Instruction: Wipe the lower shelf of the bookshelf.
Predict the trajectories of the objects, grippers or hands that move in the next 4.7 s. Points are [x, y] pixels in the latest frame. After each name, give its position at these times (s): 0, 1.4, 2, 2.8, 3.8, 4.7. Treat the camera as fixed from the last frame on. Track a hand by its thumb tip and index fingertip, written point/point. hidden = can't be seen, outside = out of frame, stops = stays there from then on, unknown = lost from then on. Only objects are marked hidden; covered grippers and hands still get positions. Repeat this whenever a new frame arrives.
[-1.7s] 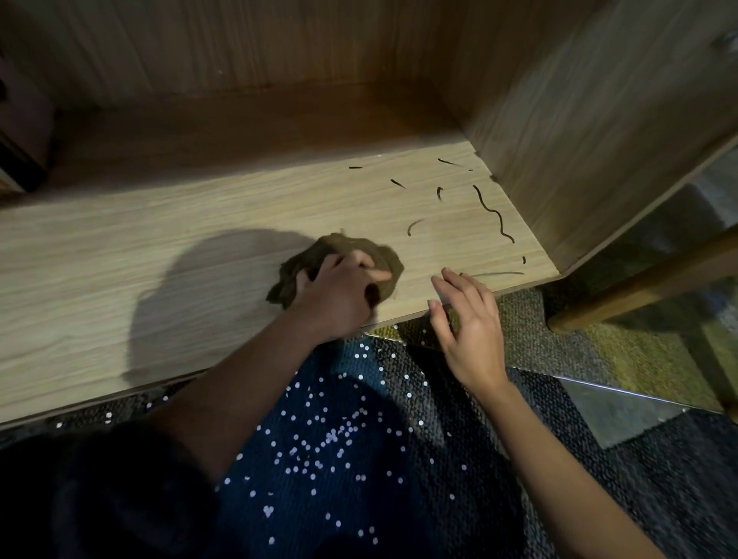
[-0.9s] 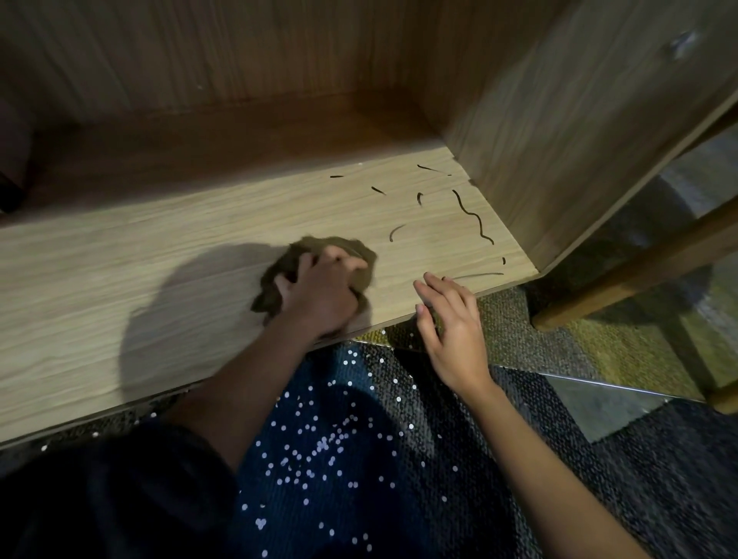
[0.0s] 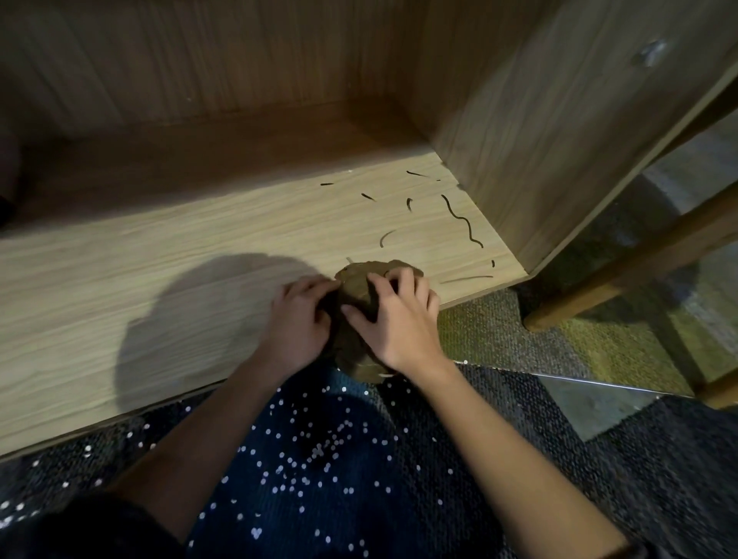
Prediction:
olive-brown rag: [371, 313] [464, 297] [473, 289] [472, 260] [447, 224] [411, 244]
left hand: [323, 309]/[339, 283] [414, 307]/[414, 269] [415, 305]/[415, 268] [406, 280]/[359, 229] [405, 281]/[359, 229] [401, 288]/[359, 233]
right hand: [348, 302]/[370, 269] [472, 327]/[460, 280] [476, 299]/[466, 261] [454, 260]/[468, 237] [437, 216]/[438, 204] [413, 242]/[390, 225]

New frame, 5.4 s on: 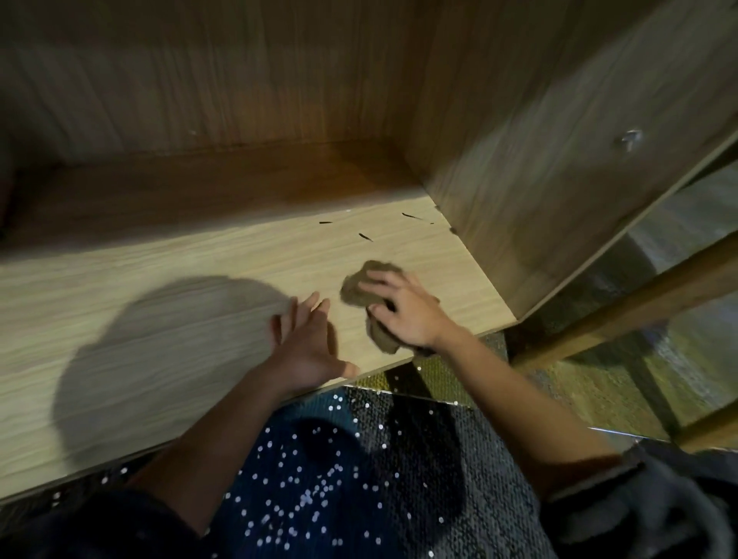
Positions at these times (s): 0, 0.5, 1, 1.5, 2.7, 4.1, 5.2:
olive-brown rag: [383, 300] [409, 315] [399, 294] [404, 285] [407, 293] [352, 225] [382, 348]
left hand: [358, 367]/[326, 294] [337, 369]/[332, 314] [334, 330]/[333, 287] [368, 341]/[341, 273] [362, 298]/[331, 244] [348, 304]/[313, 229] [302, 381]/[308, 341]
right hand: [369, 303]/[356, 277] [392, 299]/[392, 273] [386, 294]/[380, 269] [392, 284]/[386, 267] [402, 299]/[388, 269] [346, 220]/[336, 206] [393, 358]/[375, 339]

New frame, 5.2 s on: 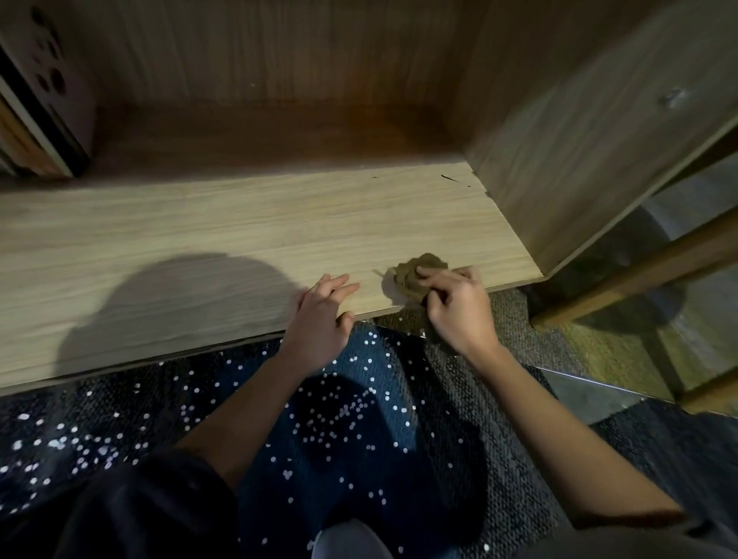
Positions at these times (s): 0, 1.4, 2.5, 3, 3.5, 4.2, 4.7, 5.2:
olive-brown rag: [423, 284] [464, 200] [454, 189] [441, 198] [382, 170] [347, 312] [363, 281] [358, 320]
left hand: [351, 306]/[357, 274] [432, 242]/[399, 195] [431, 241]/[399, 193] [426, 233]/[396, 190] [363, 263]/[321, 200] [305, 293]/[314, 263] [263, 325]/[292, 314] [286, 322]/[299, 299]
right hand: [433, 292]/[417, 276] [453, 189]/[468, 178] [448, 181]/[448, 166] [435, 194]/[433, 177] [376, 157]/[368, 156] [349, 303]/[326, 306] [373, 265]/[338, 252] [369, 316]/[338, 294]

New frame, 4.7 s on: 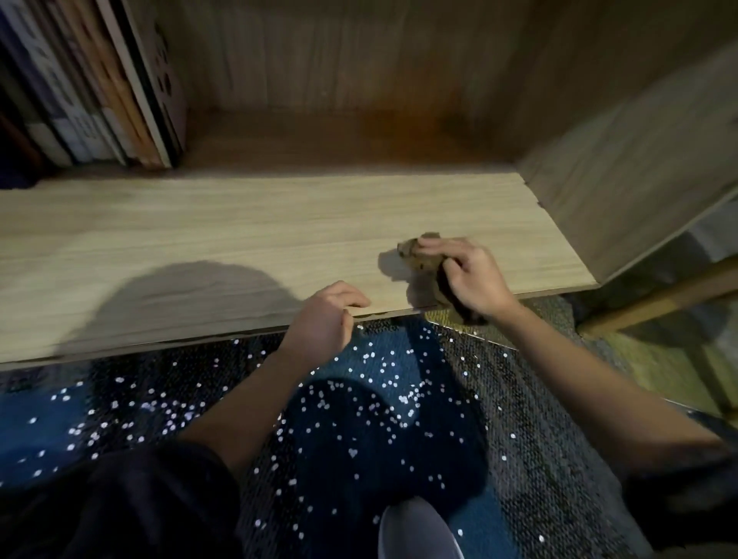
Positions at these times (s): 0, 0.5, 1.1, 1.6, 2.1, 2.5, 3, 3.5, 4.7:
olive-brown rag: [436, 274] [432, 310] [480, 291] [546, 273] [503, 236] [505, 200] [400, 167] [320, 271] [140, 277]
left hand: [342, 309]/[367, 301] [364, 307]/[378, 287] [410, 296]/[423, 285] [430, 279]/[438, 263] [422, 247]/[427, 229] [412, 229]/[373, 186] [403, 213]/[368, 183] [276, 248]/[277, 238] [19, 307]/[13, 278]
right hand: [447, 260]/[415, 246] [441, 307]/[414, 285] [490, 289]/[477, 265] [552, 269]/[545, 247] [503, 232]/[504, 214] [492, 191]/[512, 180] [390, 162]/[381, 150] [329, 279]/[304, 280] [151, 280]/[112, 261]

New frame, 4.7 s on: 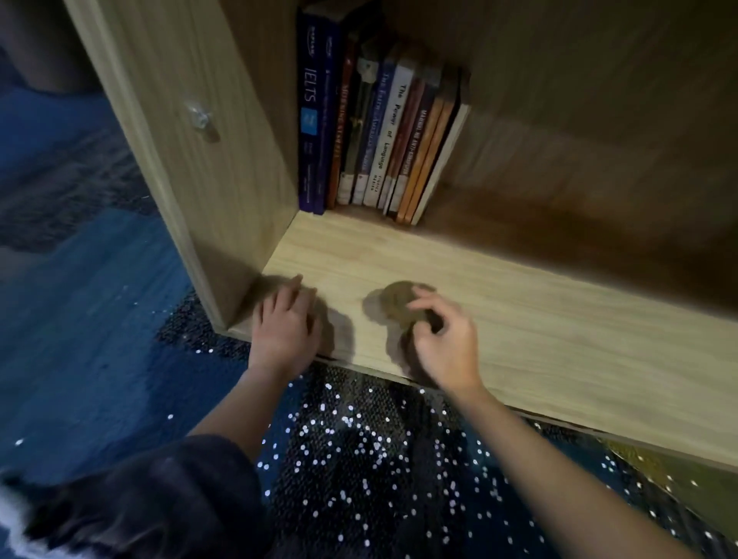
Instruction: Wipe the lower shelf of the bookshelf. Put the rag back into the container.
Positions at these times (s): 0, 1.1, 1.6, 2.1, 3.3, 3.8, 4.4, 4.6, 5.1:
olive-brown rag: [413, 319] [303, 301] [324, 339] [329, 330] [453, 387] [562, 365] outside outside hidden
left hand: [318, 310]/[315, 285] [334, 289]/[290, 263] [322, 357]/[328, 322] [327, 350]/[338, 316] [426, 366]/[429, 365] [554, 338]/[561, 337] outside outside unknown
right hand: [417, 324]/[400, 300] [377, 281]/[353, 275] [419, 347]/[411, 324] [474, 371]/[468, 345] [468, 381]/[483, 389] [588, 357]/[603, 365] outside outside unknown

